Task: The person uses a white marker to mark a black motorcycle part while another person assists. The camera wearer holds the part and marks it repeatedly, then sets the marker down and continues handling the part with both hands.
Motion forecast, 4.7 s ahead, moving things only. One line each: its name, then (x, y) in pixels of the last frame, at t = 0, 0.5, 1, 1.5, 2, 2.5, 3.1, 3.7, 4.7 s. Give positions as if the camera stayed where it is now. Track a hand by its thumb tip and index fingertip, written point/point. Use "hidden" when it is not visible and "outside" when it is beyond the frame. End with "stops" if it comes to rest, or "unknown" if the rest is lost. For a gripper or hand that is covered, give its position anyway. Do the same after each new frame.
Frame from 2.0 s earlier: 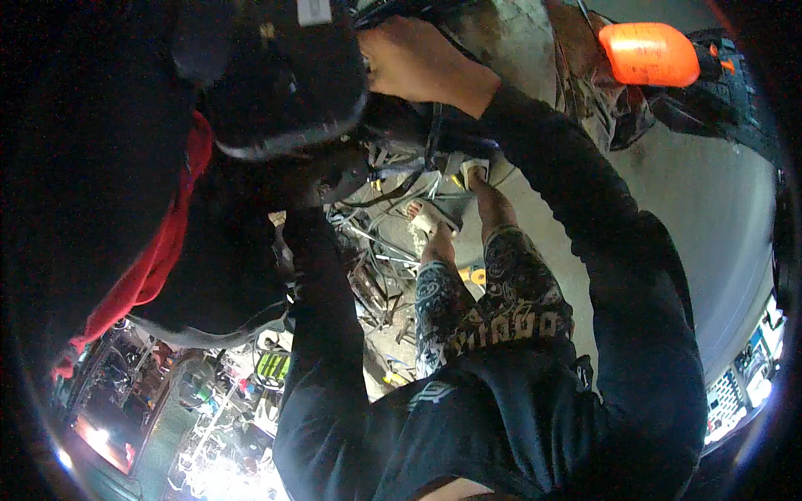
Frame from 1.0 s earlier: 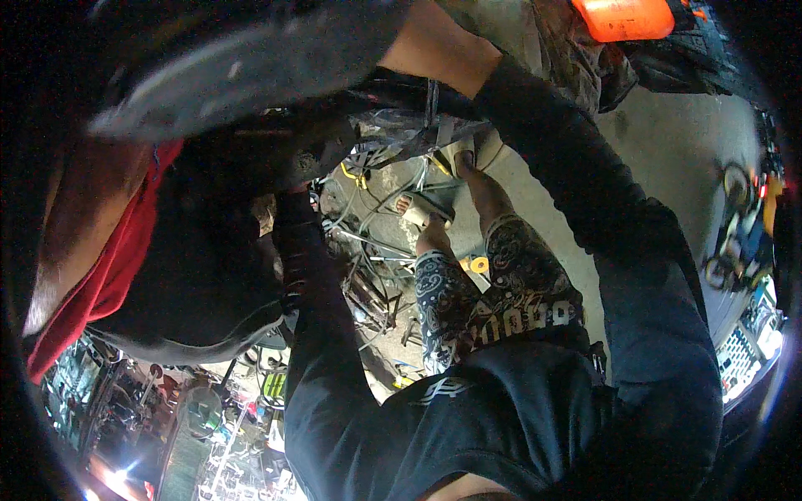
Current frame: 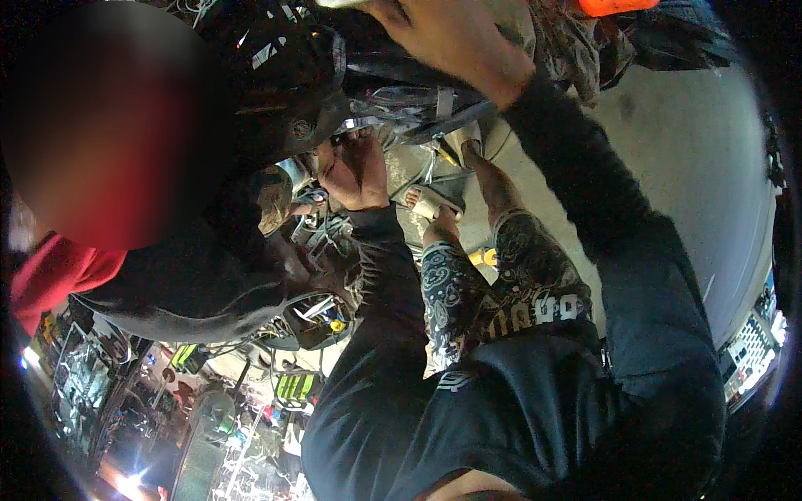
white marker pen: (341, 3) (373, 140) (405, 155) (397, 145) (398, 96) (346, 80) (367, 59) (397, 206) (434, 112)
curved metal bar bracket: hidden (355, 210) (406, 328) (385, 253) (349, 115) hidden hidden (403, 253) (345, 143)
left hand: (310, 146)/(318, 123) (345, 245)/(365, 254) (406, 327)/(419, 333) (348, 127)/(334, 116) (331, 140)/(341, 134) (273, 93)/(279, 74) (310, 125)/(317, 105) (429, 293)/(415, 271) (384, 148)/(380, 137)
right hand: (362, 16)/outside (356, 162)/(359, 156) (382, 169)/(393, 186) (381, 169)/(394, 161) (394, 102)/(397, 84) (359, 82)/(361, 57) (369, 73)/(380, 47) (368, 161)/(358, 183) (419, 143)/(444, 142)

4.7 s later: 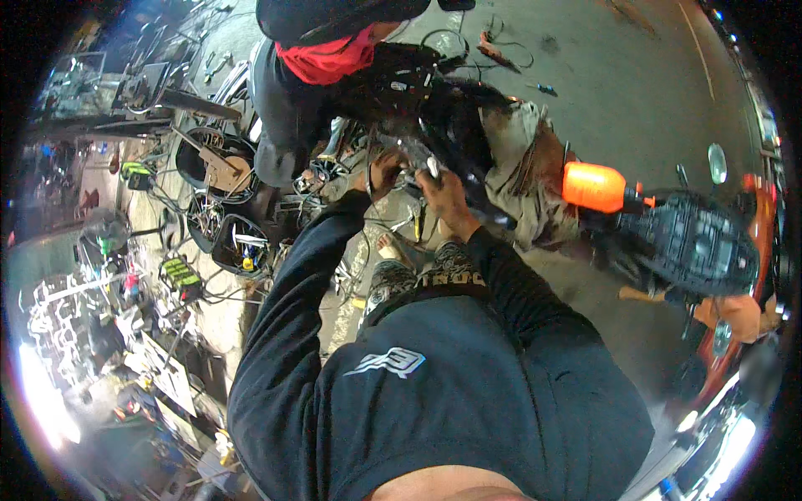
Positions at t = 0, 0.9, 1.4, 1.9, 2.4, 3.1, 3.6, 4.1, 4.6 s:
white marker pen: (434, 168) (460, 106) (428, 146) (453, 115) (495, 111) (463, 119) (454, 120) (448, 139) (445, 138)
curved metal bar bracket: (391, 148) (418, 170) (405, 171) (411, 179) (402, 173) (412, 170) stops
left hand: (401, 167)/(404, 160) (415, 155)/(412, 159) (416, 167)/(415, 164) (415, 169)/(414, 162) (418, 167)/(416, 165) (428, 161)/(427, 163) (428, 162)/(427, 162) (429, 165)/(429, 162) (422, 166)/(420, 143)
right hand: (417, 172)/(426, 184) (448, 111)/(452, 120) (428, 147)/(417, 137) (444, 118)/(442, 114) (488, 92)/(475, 99) (454, 121)/(448, 124) (443, 123)/(436, 122) (439, 147)/(453, 159) (437, 142)/(449, 145)

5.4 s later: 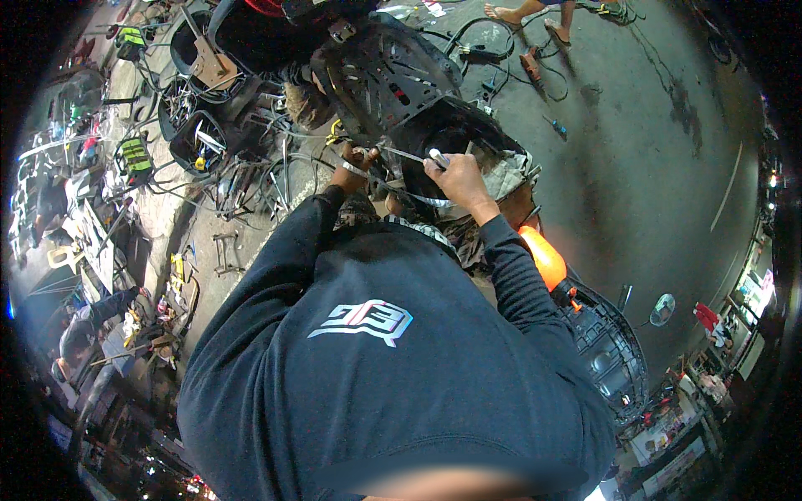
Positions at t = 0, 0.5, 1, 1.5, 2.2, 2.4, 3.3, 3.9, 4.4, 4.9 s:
white marker pen: (439, 159) (453, 140) (442, 134) (437, 134) (431, 133) (440, 130) (417, 158) (430, 153) (440, 191) (446, 181)
curved metal bar bracket: (391, 183) (391, 188) (401, 184) (399, 180) (397, 175) (396, 174) (359, 168) (401, 165) (398, 174) (414, 162)
left hand: (377, 154)/(366, 152) (389, 166)/(386, 161) (396, 168)/(400, 155) (400, 169)/(408, 158) (397, 161)/(400, 151) (400, 161)/(403, 151) (376, 171)/(373, 147) (391, 171)/(392, 171) (393, 183)/(404, 172) (423, 167)/(429, 164)
right hand: (428, 161)/(439, 169) (435, 146)/(456, 158) (440, 146)/(444, 147) (425, 150)/(428, 152) (426, 146)/(437, 139) (432, 133)/(450, 128) (407, 156)/(420, 159) (413, 148)/(410, 162) (425, 184)/(421, 178) (423, 180)/(417, 176)

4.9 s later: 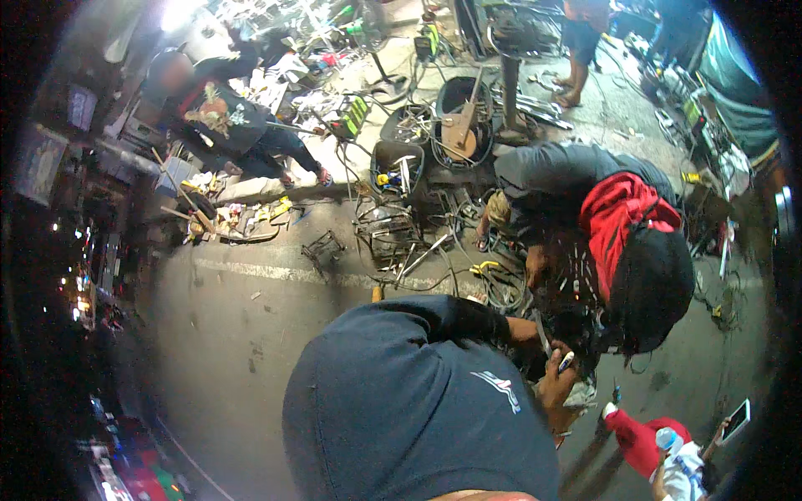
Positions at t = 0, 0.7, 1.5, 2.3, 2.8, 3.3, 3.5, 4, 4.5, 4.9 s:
white marker pen: (565, 363) (561, 353) (549, 394) (575, 396) (569, 397) (571, 396) (572, 399) (580, 395) (571, 401) (567, 406)
curved metal bar bracket: (544, 338) (543, 334) (541, 352) (571, 353) (559, 362) (563, 360) (567, 361) (570, 361) (565, 365) (558, 366)
water bottle with blue label: (669, 441) (669, 441) (669, 441) (669, 441) (668, 340) (675, 325) (674, 306) (631, 266) (591, 272) (598, 261)
left hand: (536, 346)/(540, 347) (532, 346)/(539, 344) (521, 344)/(529, 343) (561, 337)/(568, 339) (642, 340)/(641, 325) (628, 339)/(637, 299) (645, 326)/(651, 298) (621, 258)/(622, 253) (564, 291)/(562, 266) (628, 324)/(628, 312)
right hand: (555, 352)/(551, 347) (556, 343)/(553, 341) (551, 384)/(550, 377) (574, 386)/(589, 376) (570, 387)/(581, 380) (572, 384)/(581, 377) (572, 386)/(583, 377) (579, 384)/(588, 374) (573, 389)/(580, 380) (566, 392)/(571, 384)

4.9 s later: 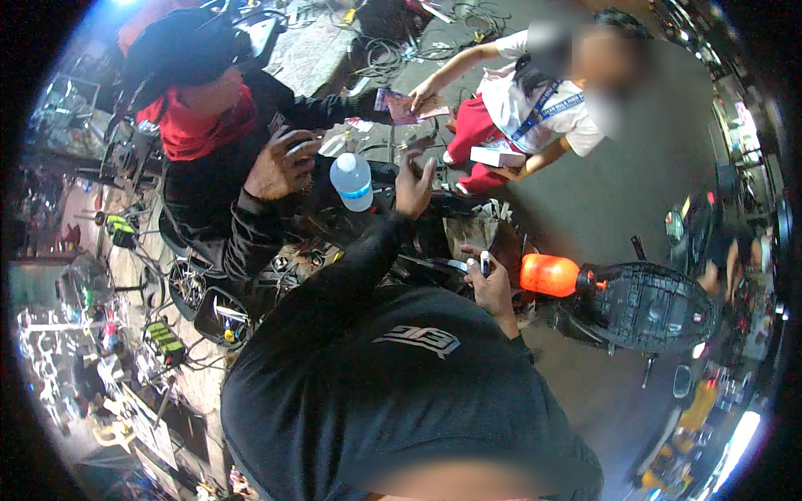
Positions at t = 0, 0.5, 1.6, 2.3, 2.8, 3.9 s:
white marker pen: (485, 263) (487, 241) (482, 250) (511, 237) (514, 228) (399, 269)
curved metal bar bracket: (439, 263) (446, 252) (446, 259) (464, 241) (470, 232) hidden
left hand: (430, 165)/(418, 160) (419, 148)/(417, 153) (430, 255)/(419, 263) (435, 241)/(430, 244) (434, 243)/(438, 236) (422, 236)/(418, 236)
right hand: (470, 262)/(464, 252) (472, 244)/(465, 235) (470, 251)/(462, 244) (504, 221)/(502, 213) (504, 218)/(502, 212) (394, 266)/(402, 257)

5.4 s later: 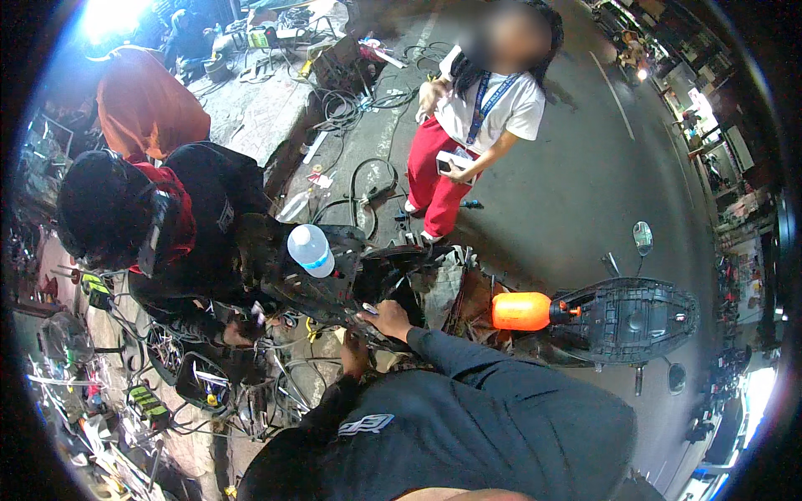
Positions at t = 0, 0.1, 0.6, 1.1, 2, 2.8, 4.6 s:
white marker pen: (371, 309) (371, 307) (371, 306) (370, 305) (367, 302) (364, 301) (452, 343)
curved metal bar bracket: (363, 336) (376, 335) (382, 336) (382, 335) (364, 333) (370, 331) (401, 347)
left hand: (366, 336)/(359, 328) (365, 329)/(360, 321) (366, 320)/(364, 312) (364, 321)/(361, 315) (344, 330)/(343, 335) (353, 332)/(358, 336) (367, 329)/(370, 337)
right hand: (360, 317)/(380, 319) (360, 316)/(382, 318) (359, 316)/(385, 316) (359, 315)/(386, 313) (356, 312)/(378, 311) (356, 309)/(371, 307) (461, 336)/(450, 330)

